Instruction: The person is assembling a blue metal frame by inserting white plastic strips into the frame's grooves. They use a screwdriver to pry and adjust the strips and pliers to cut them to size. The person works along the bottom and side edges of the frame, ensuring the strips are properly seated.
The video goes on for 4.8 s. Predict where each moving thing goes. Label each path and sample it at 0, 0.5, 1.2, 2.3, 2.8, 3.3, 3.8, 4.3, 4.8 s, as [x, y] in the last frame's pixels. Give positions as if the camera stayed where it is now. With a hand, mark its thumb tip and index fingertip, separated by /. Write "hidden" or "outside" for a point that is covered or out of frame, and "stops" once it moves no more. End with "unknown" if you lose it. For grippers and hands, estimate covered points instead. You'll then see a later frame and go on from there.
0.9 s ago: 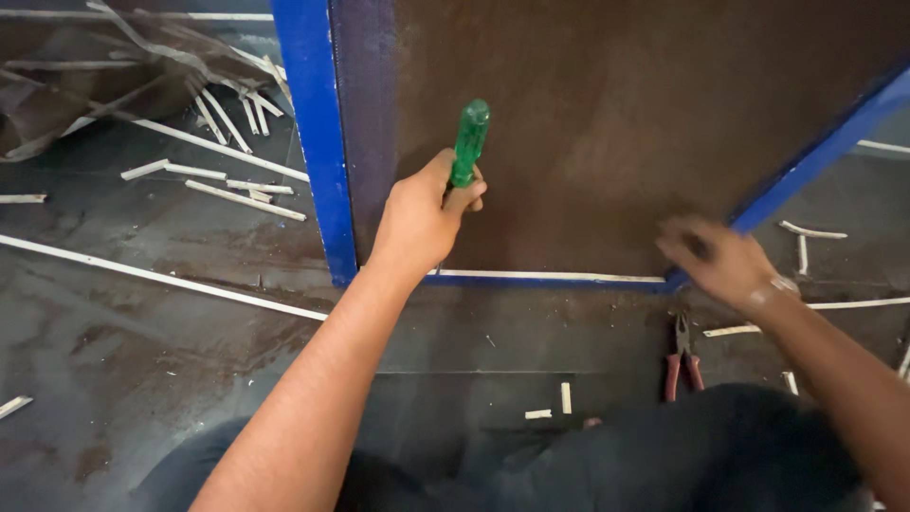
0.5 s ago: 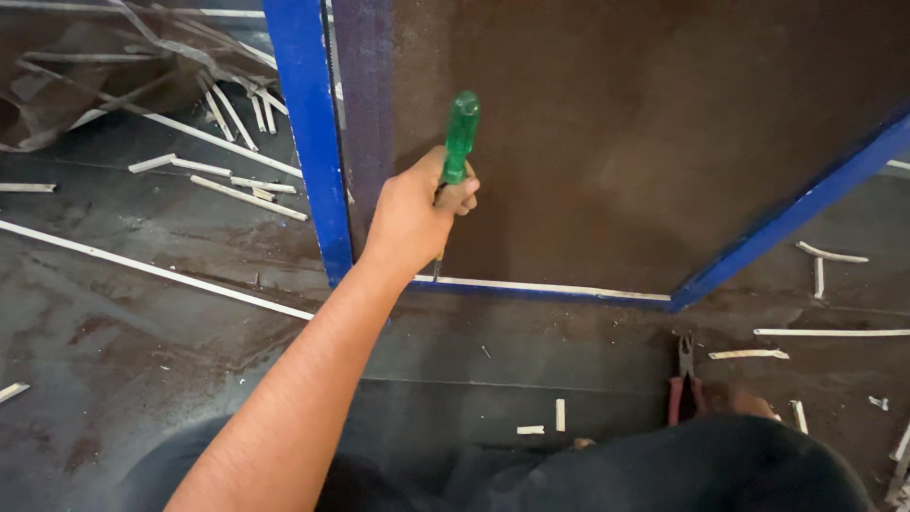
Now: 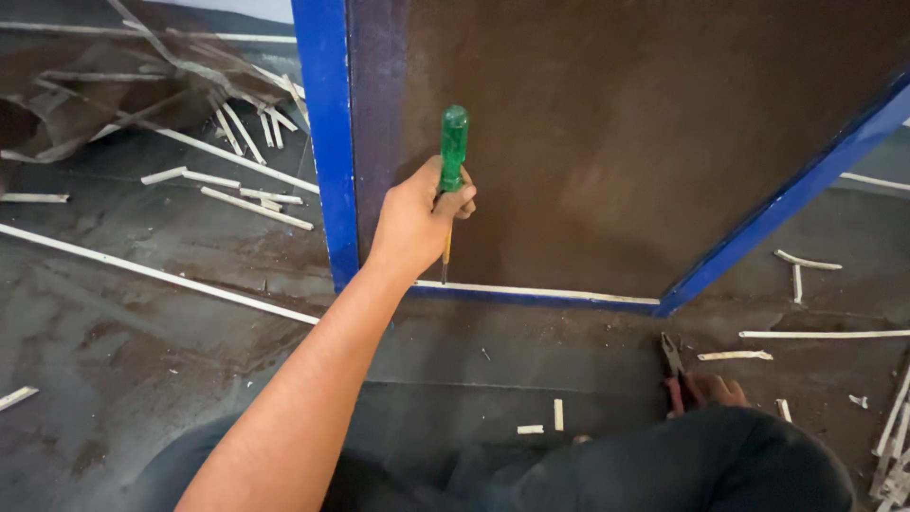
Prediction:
green-handled screwdriver with yellow shaft: [449, 195] [454, 199] [468, 218] [465, 217] [465, 216] [455, 315] [446, 402] [448, 378] [473, 407]
red-handled pliers: [677, 375] [697, 363] [604, 80] [511, 154] [571, 351] [563, 347] [556, 343] stops
left hand: [470, 189]/[464, 189] [475, 195]/[469, 189] [491, 222]/[483, 216] [482, 213]/[481, 207] [349, 163]/[298, 141] [350, 187]/[346, 185] [349, 186]/[344, 187] [349, 185]/[347, 188] [354, 185]/[351, 192]
right hand: [666, 412]/[689, 367] [707, 379]/[722, 381] [615, 142]/[612, 86] [559, 193]/[541, 163] [579, 372]/[569, 332] [403, 221]/[399, 222] outside [449, 476]/[438, 450] [480, 507]/[477, 436]

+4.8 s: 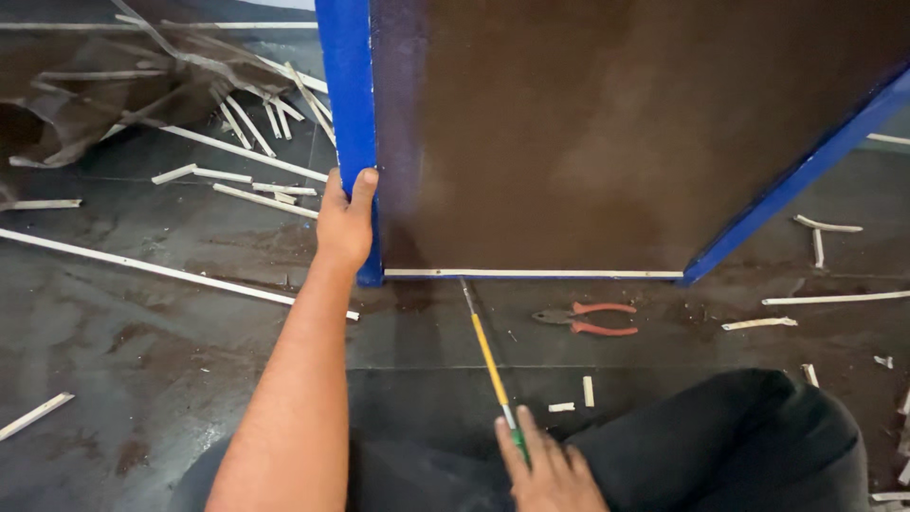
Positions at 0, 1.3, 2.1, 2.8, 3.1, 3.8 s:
green-handled screwdriver with yellow shaft: [499, 388] [521, 384] [499, 241] [462, 185] [479, 201] [638, 421]
left hand: [370, 172]/[366, 179] [390, 287]/[367, 272] [396, 290]/[379, 275] [399, 290]/[378, 273] [399, 288]/[381, 271] [396, 263]/[378, 247]
right hand: [514, 484]/[506, 416] [536, 429]/[537, 414] [455, 169]/[478, 167] [450, 90]/[454, 74] [480, 149]/[485, 120] [702, 419]/[698, 390]

